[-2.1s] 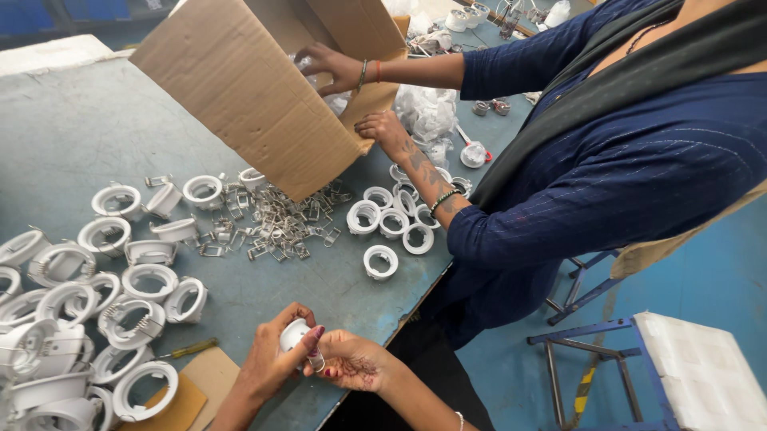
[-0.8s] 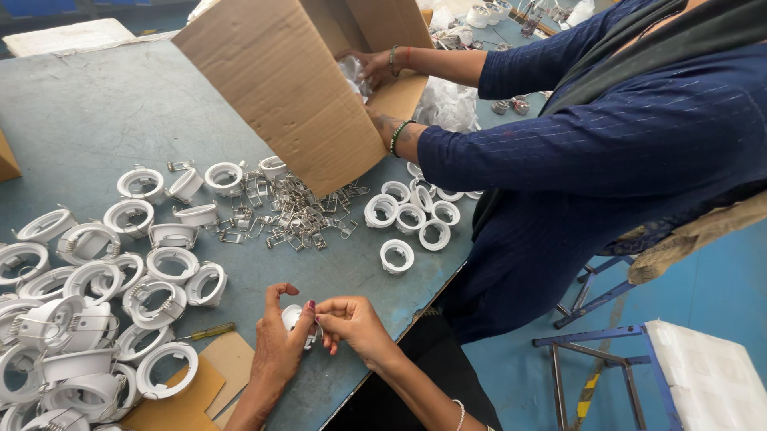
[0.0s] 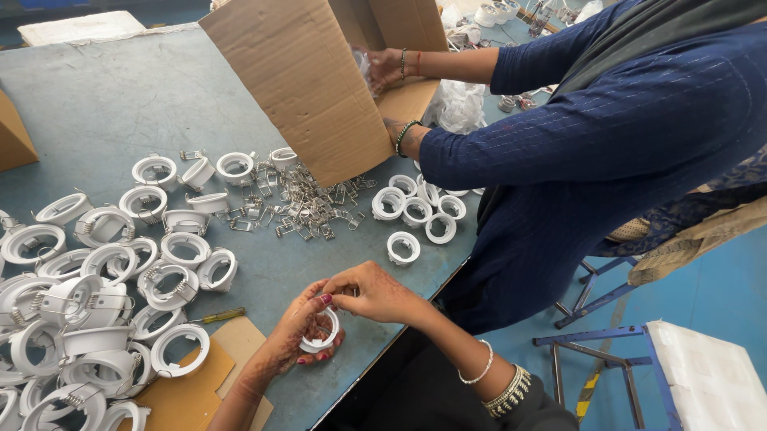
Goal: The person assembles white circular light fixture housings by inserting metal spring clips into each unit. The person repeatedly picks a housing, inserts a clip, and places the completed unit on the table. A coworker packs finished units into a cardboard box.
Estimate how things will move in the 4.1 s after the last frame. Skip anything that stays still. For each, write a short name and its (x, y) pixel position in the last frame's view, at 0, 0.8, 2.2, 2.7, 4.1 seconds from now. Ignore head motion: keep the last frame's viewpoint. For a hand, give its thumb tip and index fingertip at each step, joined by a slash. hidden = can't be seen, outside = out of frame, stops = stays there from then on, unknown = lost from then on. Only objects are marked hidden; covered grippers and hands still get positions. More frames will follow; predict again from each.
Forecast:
white circular light housing: (318, 328) (314, 346) (317, 320) (322, 324) (324, 322)
metal spring clip: (326, 300) (330, 319) (330, 300) stops
left hand: (327, 294)/(340, 287) (323, 312)/(340, 316) (325, 297)/(333, 307) (327, 296)/(338, 313) (332, 306)/(324, 302)
right hand: (333, 301)/(327, 295) (332, 320)/(323, 321) (333, 305)/(339, 310) (341, 312)/(350, 312) (336, 297)/(341, 298)

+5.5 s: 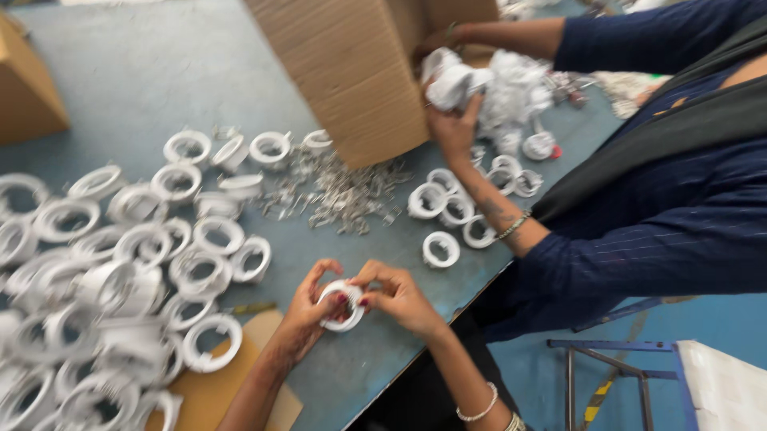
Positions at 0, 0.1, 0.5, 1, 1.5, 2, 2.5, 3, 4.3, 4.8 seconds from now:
white circular light housing: (340, 305) (342, 305) (337, 306) (341, 310) (341, 310) (330, 296) (329, 271) (327, 276) (325, 308) (315, 304)
metal spring clip: hidden hidden (354, 304) (356, 305) (356, 301) (347, 288) (345, 283) hidden hidden hidden
metal spring clip: hidden hidden hidden hidden hidden hidden hidden hidden (362, 261) (339, 253)
metal spring clip: hidden hidden hidden hidden hidden hidden hidden hidden (355, 276) (350, 299)
left hand: (342, 297)/(341, 273) (339, 299)/(340, 270) (339, 301)/(341, 270) (344, 305)/(347, 277) (351, 304)/(349, 284) (328, 285)/(325, 263) (311, 275)/(312, 251) (308, 273)/(315, 246) (330, 270)/(334, 268) (319, 272)/(319, 265)
right hand: (360, 301)/(351, 288) (362, 302)/(352, 288) (359, 304)/(348, 286) (362, 299)/(360, 290) (359, 297)/(359, 288) (354, 297)/(341, 279) (349, 287)/(354, 277) (365, 242)/(375, 216) (363, 257)/(355, 247) (354, 259)/(349, 241)

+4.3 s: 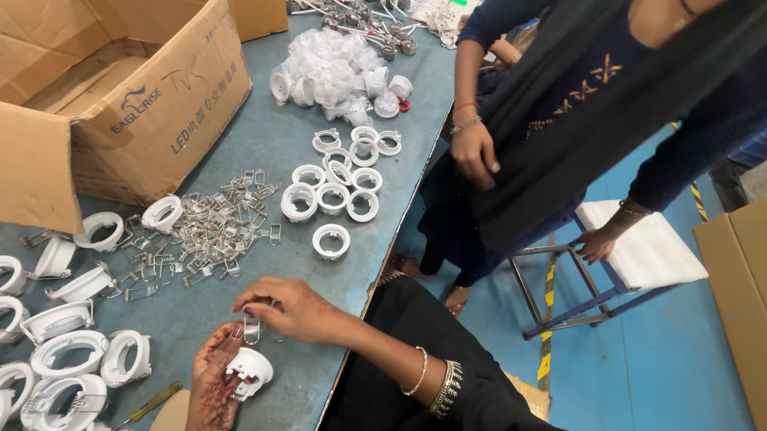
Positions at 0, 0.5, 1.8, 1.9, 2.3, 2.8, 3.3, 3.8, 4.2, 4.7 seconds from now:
white circular light housing: (249, 372) (230, 377) (240, 380) (238, 383) (248, 383) (239, 386) (239, 382) (240, 369) (233, 334) (235, 331)
metal spring clip: (252, 315) (228, 316) (223, 340) (225, 337) (248, 333) (247, 337) (244, 336) (244, 328) (257, 301) (262, 305)
metal spring clip: (252, 333) (256, 360) stops
left hand: (236, 333)/(244, 327) (219, 344)/(220, 334) (220, 342)/(227, 335) (219, 341)/(226, 337) (242, 348)/(245, 332) (235, 344)/(247, 338) (230, 344)/(241, 337) (222, 340)/(236, 331) (200, 337)/(217, 316) (202, 329)/(239, 300)
right hand: (250, 311)/(238, 305) (237, 320)/(227, 303) (238, 338)/(229, 327) (239, 343)/(229, 328) (256, 333)/(249, 321) (254, 335)/(245, 329) (250, 334)/(248, 324) (244, 341)/(237, 320) (266, 311)/(256, 310) (270, 318)/(256, 316)

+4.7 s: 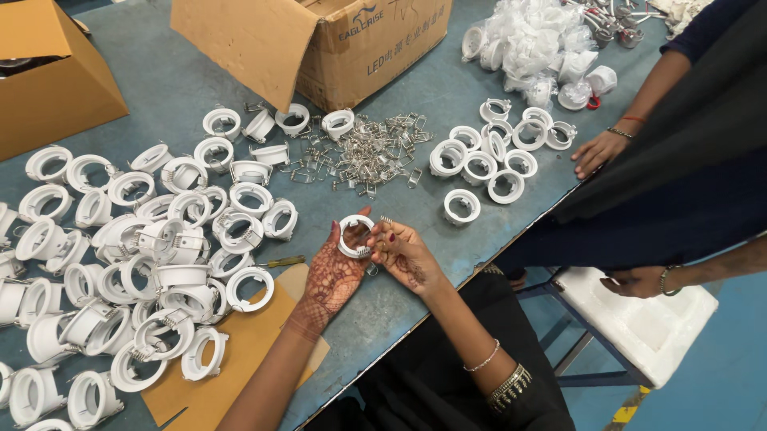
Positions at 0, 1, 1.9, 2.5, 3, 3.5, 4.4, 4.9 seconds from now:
white circular light housing: (356, 236) (343, 247) (344, 251) (347, 254) (349, 260) (350, 258) (347, 254) (357, 265)
metal spring clip: (385, 224) (365, 266) (368, 270) (372, 273) (371, 279) (375, 278) (362, 242) (367, 238)
left hand: (335, 222)/(367, 212) (315, 222)/(353, 229) (370, 250)/(359, 243) (368, 252)/(362, 249) (370, 262)/(363, 252) (377, 260)/(360, 253) (350, 227)/(341, 222) (358, 233)/(374, 252)
right hand: (388, 238)/(376, 231) (370, 256)/(361, 262) (373, 263)/(364, 269) (373, 268)/(363, 273) (373, 271)/(365, 272) (378, 271)/(370, 267) (363, 234)/(362, 238) (368, 238)/(361, 232)

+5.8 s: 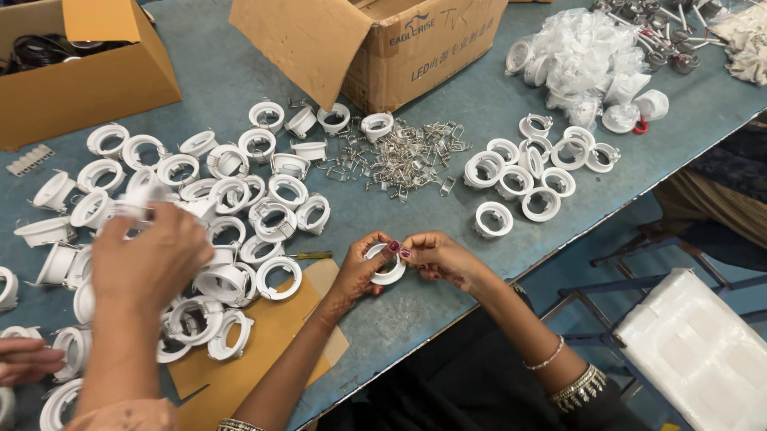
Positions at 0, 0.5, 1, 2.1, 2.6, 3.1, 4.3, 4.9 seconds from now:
white circular light housing: (385, 265) (390, 276) (389, 276) (398, 326) hidden hidden (392, 267) (401, 257)
metal spring clip: (401, 251) (407, 258) (405, 258) hidden hidden hidden (416, 271) (419, 249)
left hand: (395, 246)/(395, 252) (402, 259)/(407, 264) (400, 255)/(407, 264) (280, 336)/(288, 306) (237, 382)/(250, 352) (263, 403)/(271, 385) (403, 272)/(404, 259) (413, 254)/(409, 245)
right hand: (405, 255)/(404, 261) (412, 268)/(420, 265) (411, 266)/(419, 263) (428, 318)/(427, 329) unknown

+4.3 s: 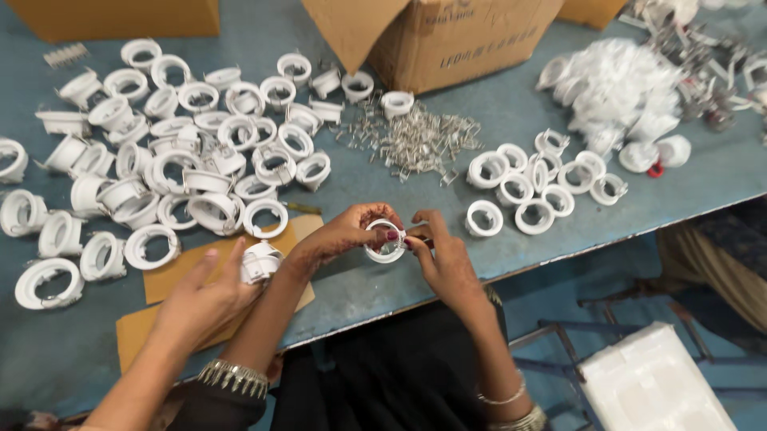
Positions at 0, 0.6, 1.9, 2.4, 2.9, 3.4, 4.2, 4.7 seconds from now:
white circular light housing: (383, 241) (395, 235) (329, 266) (231, 292) (223, 240) stops
metal spring clip: (404, 242) (413, 225) (324, 283) hidden hidden hidden hidden hidden
metal spring clip: (376, 248) (376, 248) (376, 248) (376, 248) (376, 248) (378, 240) (417, 224) (417, 224)
left hand: (392, 242)/(396, 232) (406, 230)/(405, 222) (349, 184)/(377, 191) (213, 196)/(227, 184) (257, 174)/(262, 154) (360, 179)/(363, 173) (409, 219)/(414, 212) (410, 211)/(413, 213)
right hand: (410, 239)/(414, 228) (420, 223)/(420, 221) (350, 280)/(332, 271) (243, 316)/(215, 315) (237, 303)/(214, 288) (378, 242)/(382, 230) (411, 219)/(411, 215) (421, 219)/(417, 217)

